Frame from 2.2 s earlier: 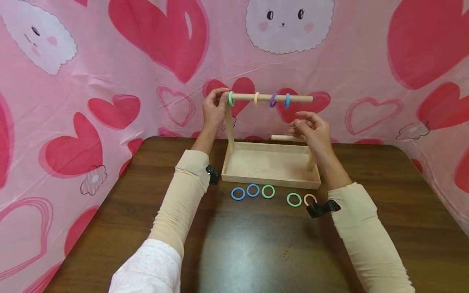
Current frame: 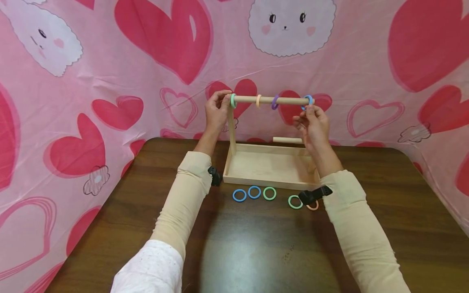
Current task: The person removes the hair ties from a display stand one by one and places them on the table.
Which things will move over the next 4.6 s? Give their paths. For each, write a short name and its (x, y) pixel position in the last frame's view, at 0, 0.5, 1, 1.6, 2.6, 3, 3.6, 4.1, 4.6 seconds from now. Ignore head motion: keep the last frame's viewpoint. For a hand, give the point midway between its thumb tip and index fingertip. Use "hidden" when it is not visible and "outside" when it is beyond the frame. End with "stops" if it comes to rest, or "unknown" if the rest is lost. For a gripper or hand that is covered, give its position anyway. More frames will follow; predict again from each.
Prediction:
blue hair tie: (308, 102) (313, 102) (322, 105) (322, 118) (321, 161) (318, 185) (317, 213) (315, 220) (311, 220)
right hand: (309, 104) (316, 104) (325, 107) (329, 121) (328, 165) (326, 188) (323, 216) (320, 223) (318, 218)

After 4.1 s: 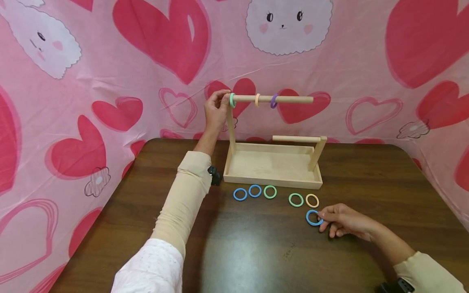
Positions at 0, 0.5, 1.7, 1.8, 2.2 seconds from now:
right hand: (320, 220) (317, 215) (310, 138) (302, 131) (280, 112)

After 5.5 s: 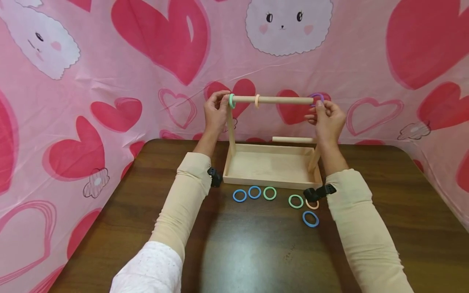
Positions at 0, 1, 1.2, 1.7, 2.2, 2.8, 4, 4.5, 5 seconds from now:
purple hair tie: (317, 99) (331, 107) (330, 110) (324, 122) (316, 137) (302, 161) (283, 201) (283, 213) (283, 213)
right hand: (320, 100) (334, 108) (335, 111) (328, 124) (322, 141) (309, 164) (288, 205) (288, 218) (288, 217)

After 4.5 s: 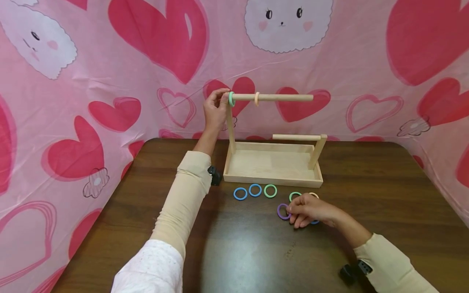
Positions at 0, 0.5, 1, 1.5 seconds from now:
right hand: (289, 217) (289, 216) (290, 210) (292, 182)

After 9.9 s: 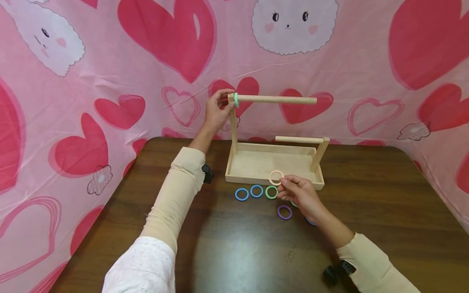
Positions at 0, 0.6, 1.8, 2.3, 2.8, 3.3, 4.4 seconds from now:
peach hair tie: (276, 177) (258, 202) (260, 208) stops
right hand: (281, 182) (263, 206) (264, 209) (265, 205) (269, 171) (253, 138) (237, 107)

